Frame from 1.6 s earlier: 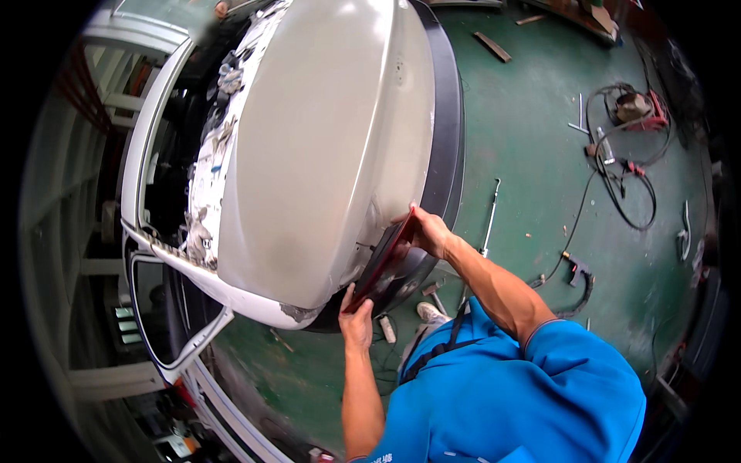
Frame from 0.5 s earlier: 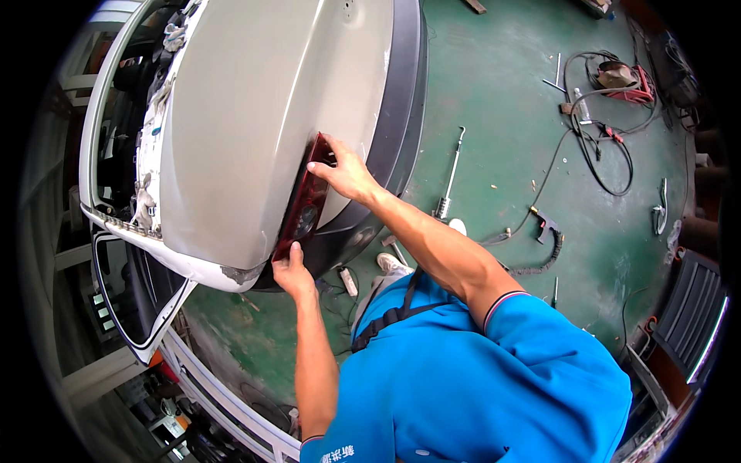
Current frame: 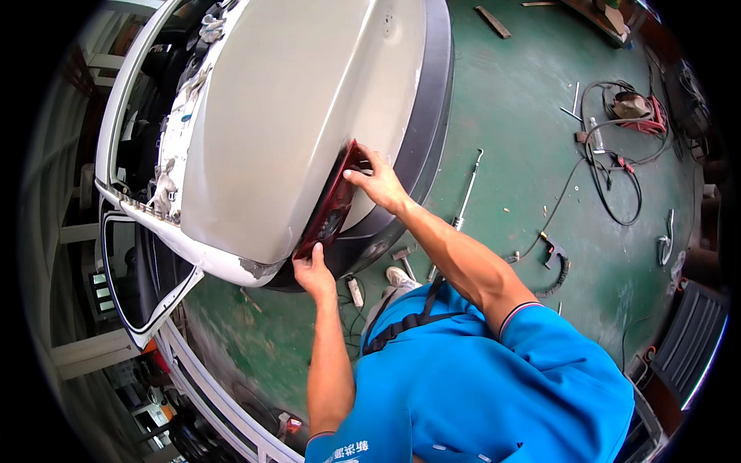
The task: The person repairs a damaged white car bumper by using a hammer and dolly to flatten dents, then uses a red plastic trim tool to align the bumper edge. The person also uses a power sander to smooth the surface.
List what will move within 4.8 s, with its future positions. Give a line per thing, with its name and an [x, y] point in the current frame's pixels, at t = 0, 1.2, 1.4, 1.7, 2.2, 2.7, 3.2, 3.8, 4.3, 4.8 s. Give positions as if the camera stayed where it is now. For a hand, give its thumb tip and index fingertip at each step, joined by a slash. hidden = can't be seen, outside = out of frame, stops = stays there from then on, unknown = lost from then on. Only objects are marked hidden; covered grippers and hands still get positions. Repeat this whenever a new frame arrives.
left hand: [316, 245]/[309, 242] [315, 240]/[307, 236] [313, 238]/[304, 234] [313, 237]/[302, 229] [314, 234]/[307, 229] [317, 233]/[307, 228] [324, 222]/[312, 226] [318, 221]/[306, 244] [325, 207]/[300, 238] [326, 202]/[302, 234]
right hand: [346, 176]/[357, 146] [332, 213]/[351, 164] [329, 219]/[349, 167] [328, 219]/[349, 163] [331, 213]/[349, 161] [339, 195]/[355, 150] [344, 182]/[362, 145] [345, 172]/[355, 156] [341, 168]/[349, 152] [350, 178]/[361, 170]

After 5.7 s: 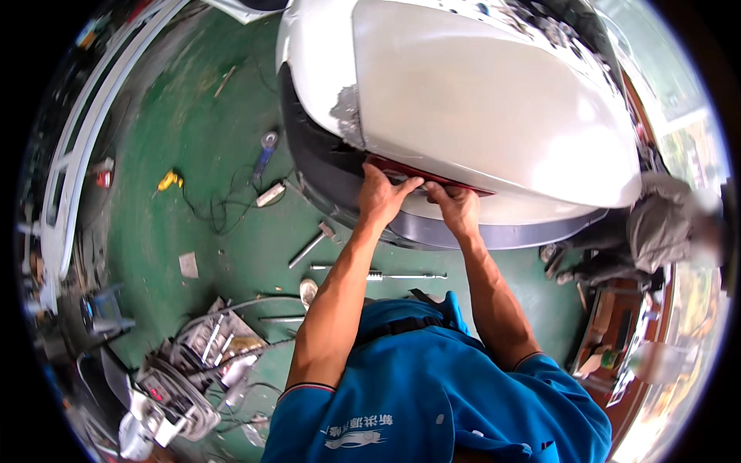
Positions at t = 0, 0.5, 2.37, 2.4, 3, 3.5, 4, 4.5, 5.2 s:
left hand: [424, 179]/[377, 161] [434, 182]/[382, 160] [423, 189]/[386, 173] [423, 189]/[386, 174] [425, 182]/[389, 167] [406, 175]/[382, 154] [391, 171]/[381, 153] [383, 165]/[374, 151] [385, 165]/[367, 142]
right hand: [435, 183]/[435, 195] [485, 193]/[485, 192] [484, 194]/[478, 194] [484, 194]/[478, 193] [486, 193]/[479, 193] [466, 188]/[468, 201] [430, 184]/[434, 205] [413, 180]/[424, 197] [443, 188]/[455, 196]

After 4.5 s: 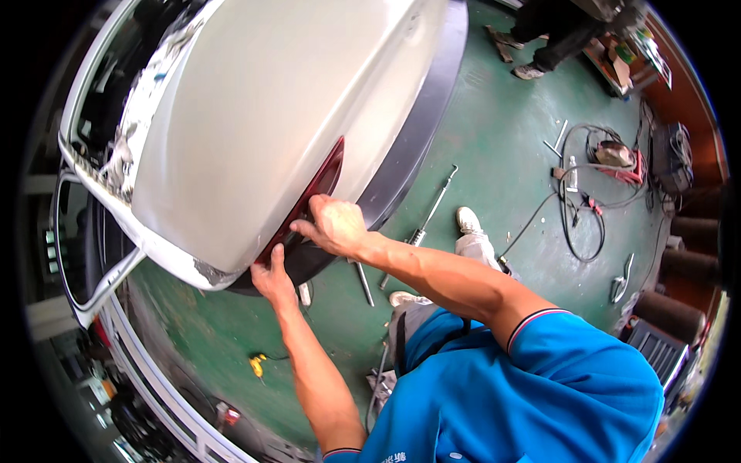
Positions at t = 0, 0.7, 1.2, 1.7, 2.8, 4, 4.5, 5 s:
red tail light: [303, 203] [305, 202] [303, 206] [301, 209] [305, 199] [307, 203] [310, 202] [318, 214]
left hand: [276, 244]/[265, 240] [276, 242]/[257, 240] [287, 231]/[268, 244] [292, 224]/[282, 245] [297, 212]/[305, 222] [292, 232]/[284, 238] [289, 232]/[277, 237] [308, 241]/[289, 243]
right hand: [295, 226]/[320, 216] [317, 193]/[339, 172] [317, 193]/[342, 169] [308, 197]/[326, 204] [315, 207]/[333, 199] [334, 154]/[346, 132] [332, 156]/[346, 136] [341, 145]/[348, 138]

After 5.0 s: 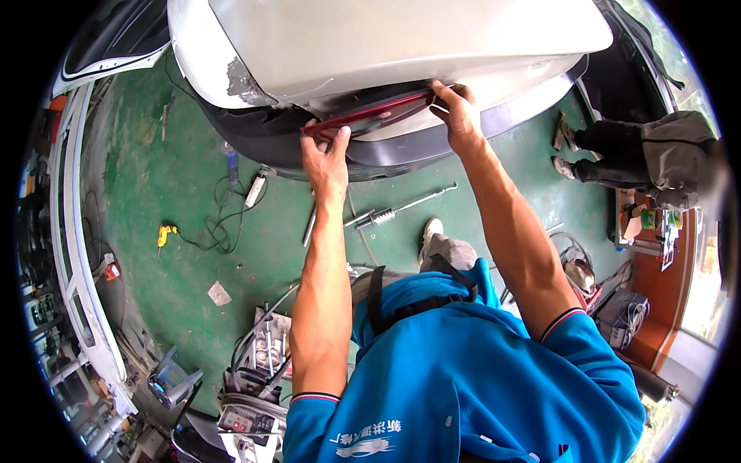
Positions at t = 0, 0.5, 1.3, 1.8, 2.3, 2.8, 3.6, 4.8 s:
red tail light: [370, 116] [418, 202] [285, 252] [208, 235] [209, 245] [211, 255] [181, 235] [175, 221]
pointed body hammer: [320, 297] [320, 297] [320, 297] [320, 297] [338, 286] [350, 286] [303, 153] [297, 129]
left hand: [346, 128]/[321, 119] [390, 232]/[370, 199] [257, 251]/[273, 232] [192, 217]/[199, 211] [202, 212]/[200, 215] [200, 232]/[207, 233] [173, 209]/[179, 214] [172, 199]/[176, 205]
right hand: [437, 84]/[441, 86] [481, 181]/[478, 173] [354, 262]/[349, 263] [321, 297]/[319, 299] [334, 294]/[336, 295] [341, 287]/[346, 285] [269, 174]/[276, 170] [260, 144]/[261, 144]

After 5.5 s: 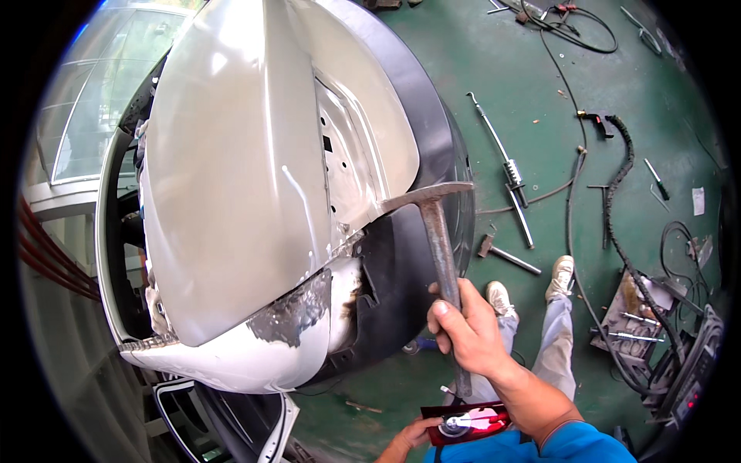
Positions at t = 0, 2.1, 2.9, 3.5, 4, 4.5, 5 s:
red tail light: [467, 421] [93, 297] [150, 176] hidden hidden hidden hidden
pointed body hammer: [439, 241] hidden hidden [597, 280] hidden hidden hidden
small sledgehammer with metal handle: [507, 256] [507, 256] [507, 256] [507, 256] [510, 254] [513, 271] [682, 268]
long steel chisel bar: [521, 216] [521, 216] [521, 216] [521, 216] [516, 211] [554, 233] [616, 250]
left hand: [441, 420]/[452, 413] [113, 322]/[96, 311] [161, 208]/[156, 183] [431, 398]/[442, 348] [525, 230]/[527, 225] [573, 233]/[572, 224] [665, 235]/[665, 225]

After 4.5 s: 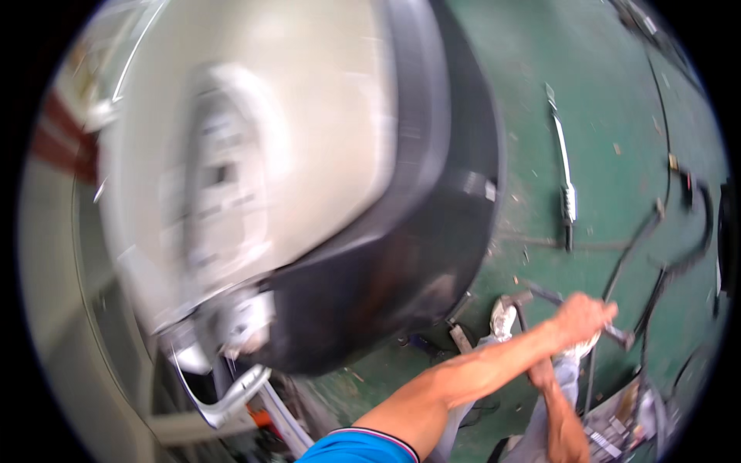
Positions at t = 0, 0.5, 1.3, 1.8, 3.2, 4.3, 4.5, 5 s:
small sledgehammer with metal handle: [522, 321] hidden [604, 453] hidden outside outside outside hidden
long steel chisel bar: [575, 313] outside [349, 355] [332, 338] [334, 354] [324, 360] [326, 343] [373, 395]
right hand: [523, 360]/[522, 355] outside outside/[580, 462] [638, 444]/[643, 439] outside unknown

